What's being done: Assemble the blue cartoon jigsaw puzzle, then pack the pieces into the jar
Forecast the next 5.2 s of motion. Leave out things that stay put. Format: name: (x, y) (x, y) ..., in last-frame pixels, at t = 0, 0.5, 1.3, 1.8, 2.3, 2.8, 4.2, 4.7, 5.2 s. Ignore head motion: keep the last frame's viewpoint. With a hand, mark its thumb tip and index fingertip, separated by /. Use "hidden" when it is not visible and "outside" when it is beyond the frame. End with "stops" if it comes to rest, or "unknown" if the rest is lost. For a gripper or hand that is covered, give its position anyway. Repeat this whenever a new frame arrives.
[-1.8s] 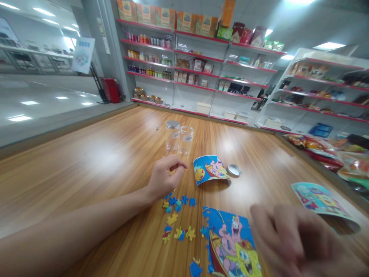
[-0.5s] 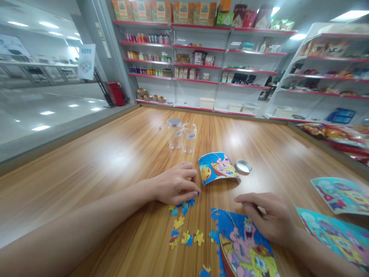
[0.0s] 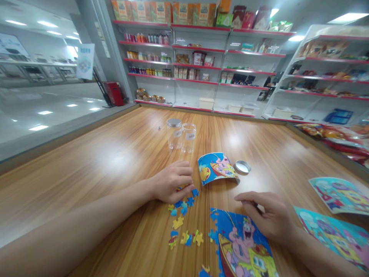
blue puzzle edge piece: (195, 193) (195, 193) (195, 193) (195, 193) (200, 197) (200, 199) (204, 203) (205, 203) (208, 210)
left hand: (192, 187)/(187, 190) (186, 163)/(184, 171) (184, 160)/(185, 167) (192, 176)/(188, 182) (200, 201)/(199, 200) (204, 206)/(203, 197) (201, 195)/(210, 196) (200, 204)/(205, 201) (205, 214)/(209, 209)
right hand: (244, 200)/(237, 201) (244, 200)/(236, 200) (244, 199)/(236, 200) (243, 199)/(235, 199) (244, 203)/(236, 202) (231, 224)/(217, 215) (236, 221)/(225, 220) (236, 219)/(224, 216) (230, 223)/(214, 215)

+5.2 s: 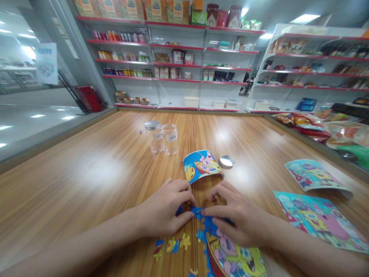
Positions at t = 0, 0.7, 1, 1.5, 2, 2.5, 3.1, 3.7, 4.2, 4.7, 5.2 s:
blue puzzle edge piece: (194, 211) (194, 211) (194, 211) (195, 210) (190, 200) stops
left hand: (192, 215)/(195, 209) (179, 209)/(203, 203) (178, 208)/(203, 195) (183, 215)/(201, 211) (196, 219)/(200, 216) (190, 224)/(200, 217) (181, 195)/(196, 185) (183, 194)/(194, 184) stops
right hand: (216, 219)/(201, 214) (219, 214)/(206, 208) (224, 203)/(214, 195) (223, 203)/(214, 199) (223, 194)/(211, 180) (216, 197)/(207, 177) (215, 194)/(204, 180) (217, 194)/(209, 189) (216, 198)/(209, 189) (218, 194)/(210, 187) (220, 193)/(211, 186)

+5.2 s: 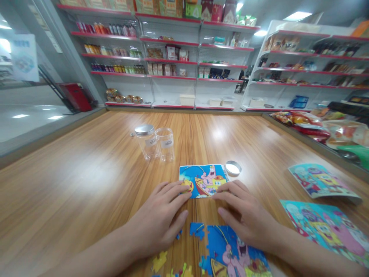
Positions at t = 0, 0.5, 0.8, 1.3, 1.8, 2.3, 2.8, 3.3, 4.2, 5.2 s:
blue puzzle edge piece: (194, 229) (194, 229) (195, 232) (179, 257) (179, 247) stops
blue puzzle piece with thin yellow line: (200, 231) (200, 231) (201, 230) (185, 256) (186, 249) stops
plain blue puzzle piece: hidden (177, 232) (176, 233) (175, 233) (173, 234) (180, 227) (186, 225) stops
left hand: (184, 211)/(195, 196) (178, 199)/(182, 204) (172, 235)/(203, 238) (169, 242)/(197, 257) (170, 237)/(171, 238) (177, 223)/(183, 220) (186, 230)/(185, 222) (189, 220)/(187, 222) (147, 214)/(144, 215) (149, 246)/(154, 235)
right hand: (224, 208)/(214, 200) (229, 206)/(218, 201) (229, 206)/(218, 203) (230, 205)/(220, 205) (229, 203)/(219, 204) (229, 204)/(220, 206) stops

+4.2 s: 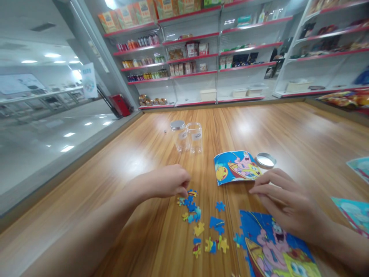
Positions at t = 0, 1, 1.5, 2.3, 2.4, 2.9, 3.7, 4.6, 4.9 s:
plain blue puzzle piece: (220, 206) (220, 206) (220, 206) (232, 216) (233, 216) (232, 216) (234, 214) stops
dark blue puzzle piece: (191, 206) (191, 206) (214, 205) hidden hidden hidden hidden (224, 206) (224, 206)
left hand: (185, 194)/(183, 194) (189, 217)/(192, 209) (212, 206)/(218, 206) (231, 220)/(232, 213) (232, 221)/(235, 213) (231, 220)/(229, 214) (234, 221)/(238, 212) (220, 208)/(234, 209) (213, 220)/(228, 229)
right hand: (261, 195)/(252, 194) (262, 195)/(253, 195) (262, 196)/(252, 195) (263, 197)/(253, 196) (264, 202)/(253, 201) (266, 228)/(253, 230) stops

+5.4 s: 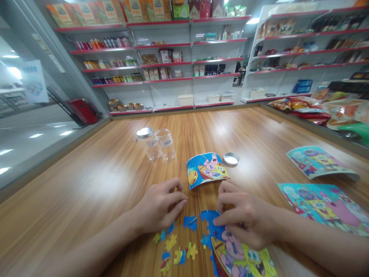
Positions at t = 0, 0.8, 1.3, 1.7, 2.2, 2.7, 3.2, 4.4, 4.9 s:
blue puzzle edge piece: (187, 222) (191, 216) (191, 214) (191, 215) (192, 216) (193, 214) (199, 218) (192, 216) (192, 216)
blue puzzle piece with thin yellow line: (193, 222) (196, 218) (196, 215) (196, 217) (196, 218) (199, 217) (204, 216) (198, 217) (198, 217)
left hand: (185, 204)/(190, 204) (194, 220)/(193, 214) (193, 218)/(194, 213) (191, 216)/(193, 214) (190, 217)/(194, 214) (194, 217)/(193, 214) (192, 216)/(202, 213) (155, 164)/(159, 167) (157, 179)/(166, 177)
right hand: (229, 223)/(217, 229) (229, 223)/(216, 228) (230, 232)/(219, 233) (231, 233)/(221, 234) (230, 235)/(223, 235) (230, 235)/(220, 234) (229, 242)/(213, 227) (228, 212)/(218, 213) (227, 210)/(220, 212)

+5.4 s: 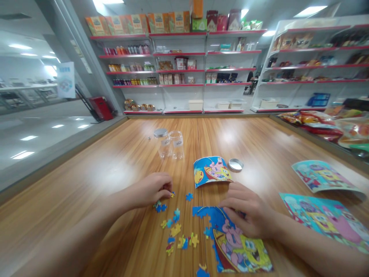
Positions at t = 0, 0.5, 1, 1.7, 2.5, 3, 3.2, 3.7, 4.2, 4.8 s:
dark blue puzzle piece: (189, 197) (189, 197) (189, 197) (185, 211) (186, 213) (185, 214) (188, 212) (210, 222) stops
left hand: (170, 194)/(169, 194) (170, 197)/(170, 198) (181, 194)/(188, 191) (181, 209)/(180, 211) (183, 215)/(183, 215) (182, 217)/(184, 215) (184, 220)/(186, 219) (206, 221)/(209, 221) (205, 215)/(209, 216) (206, 220)/(211, 222)
right hand: (227, 210)/(220, 210) (227, 211)/(220, 211) (227, 211)/(219, 211) (226, 212)/(220, 212) (225, 212)/(220, 214) (226, 213)/(220, 214) (225, 212)/(220, 213) (227, 227)/(214, 227) stops

